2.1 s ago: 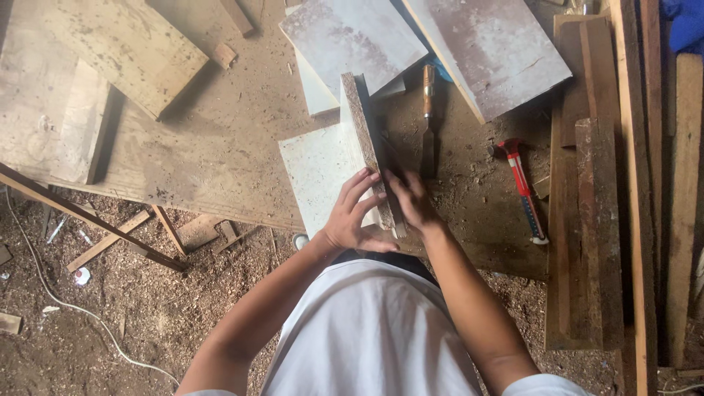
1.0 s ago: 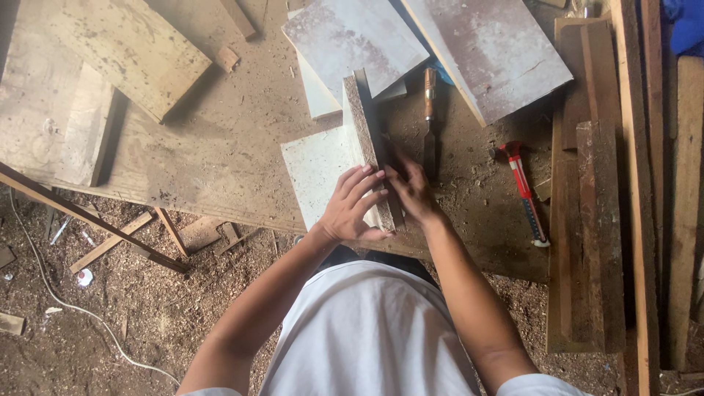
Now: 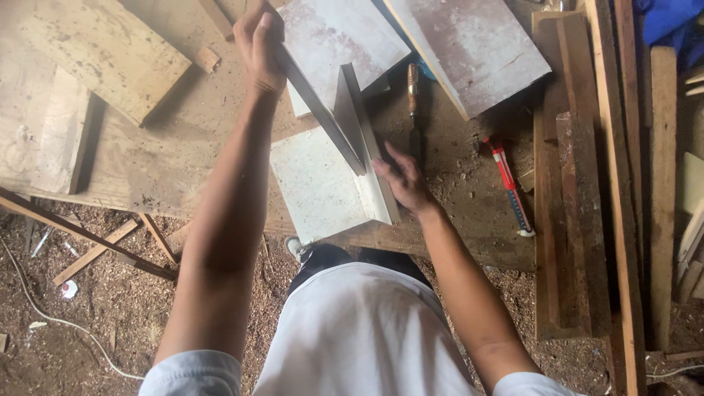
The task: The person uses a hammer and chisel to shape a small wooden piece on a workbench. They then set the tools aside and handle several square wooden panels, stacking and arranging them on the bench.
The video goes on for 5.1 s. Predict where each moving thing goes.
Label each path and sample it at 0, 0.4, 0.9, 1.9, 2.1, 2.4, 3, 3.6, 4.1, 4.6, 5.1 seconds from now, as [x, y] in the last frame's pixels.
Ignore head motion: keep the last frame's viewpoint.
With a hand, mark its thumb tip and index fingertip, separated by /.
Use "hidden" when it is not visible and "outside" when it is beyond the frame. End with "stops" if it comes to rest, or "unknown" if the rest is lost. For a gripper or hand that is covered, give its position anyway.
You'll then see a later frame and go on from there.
clean white square panel: [317, 105] [322, 141] [337, 160] [341, 154] [343, 155] [337, 155] [327, 157] [328, 155] [327, 152] [328, 151] [310, 161]
white square panel with pinkish corner stain: [364, 141] [361, 145] [354, 147] [353, 148] [358, 148] [368, 145] [386, 141] [388, 139] [378, 137] [373, 140] [367, 143]
left hand: [266, 21]/[276, 36] [268, 48]/[279, 67] [313, 86]/[314, 76] [329, 98]/[313, 76] [343, 124]/[309, 95] [335, 125]/[309, 97] [332, 129]/[292, 99] [332, 129]/[297, 100] [330, 125]/[294, 103] [334, 131]/[293, 104] [309, 168]/[279, 122]
right hand: [376, 162]/[381, 142] [370, 165]/[370, 139] [359, 168]/[350, 140] [356, 177]/[351, 143] [363, 178]/[355, 144] [373, 168]/[373, 144] [404, 172]/[405, 156] [406, 169]/[406, 153] [395, 172]/[402, 168] [386, 173]/[394, 163] [381, 177]/[386, 160]

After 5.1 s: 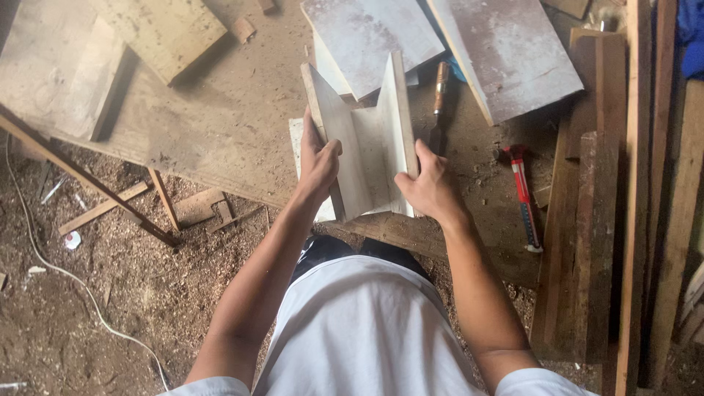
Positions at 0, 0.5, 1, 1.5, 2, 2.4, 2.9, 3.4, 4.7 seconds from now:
clean white square panel: [337, 145] [287, 151] [264, 136] [232, 105] [239, 111] [223, 118] [232, 124] [225, 120] [203, 130]
white square panel with pinkish corner stain: [397, 136] [400, 137] [405, 141] [397, 145] [396, 140] [390, 139] [385, 148] [375, 147] [321, 163]
left hand: [335, 151]/[313, 100] [281, 159]/[260, 102] [242, 141]/[223, 98] [208, 132]/[202, 138] [232, 150]/[215, 151] [206, 156]/[186, 155] [283, 179]/[252, 153] [253, 181]/[243, 156] [203, 188]/[200, 186]
right hand: [405, 172]/[412, 156] [410, 170]/[424, 144] [416, 155]/[426, 137] [397, 160]/[426, 138] [393, 155]/[410, 135] [390, 159]/[410, 140] [379, 165]/[407, 142] [372, 164]/[387, 137] [345, 183]/[333, 150]

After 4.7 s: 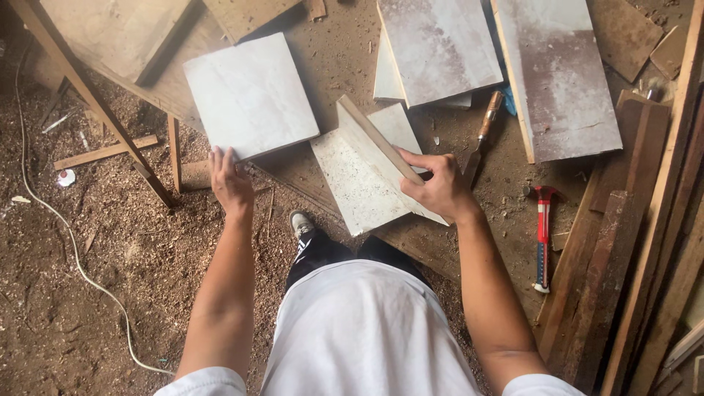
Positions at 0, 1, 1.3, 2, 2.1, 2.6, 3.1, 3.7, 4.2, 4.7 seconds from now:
white square panel with pinkish corner stain: [382, 154] [367, 161] [360, 176] [359, 169] [356, 167] [389, 166] [395, 172] [399, 170] [399, 169] [397, 163]
speckled white square panel: [368, 179] [368, 179] [368, 179] [396, 163] [409, 161] [481, 150] [489, 163] [480, 163] stops
left hand: [237, 155]/[234, 152] [373, 157]/[331, 129] [374, 161]/[323, 136] [358, 161]/[341, 125] [350, 160]/[341, 131] [333, 146]/[349, 151] [361, 159]/[350, 155] [411, 241]/[428, 187] [422, 236]/[438, 189] [431, 217]/[442, 200]
right hand: [402, 178]/[396, 144] [376, 184]/[372, 150] [414, 153]/[413, 144] [420, 164]/[423, 171] [431, 160]/[431, 169] [481, 167]/[500, 181] [486, 183]/[510, 195] [473, 185]/[497, 176] stops

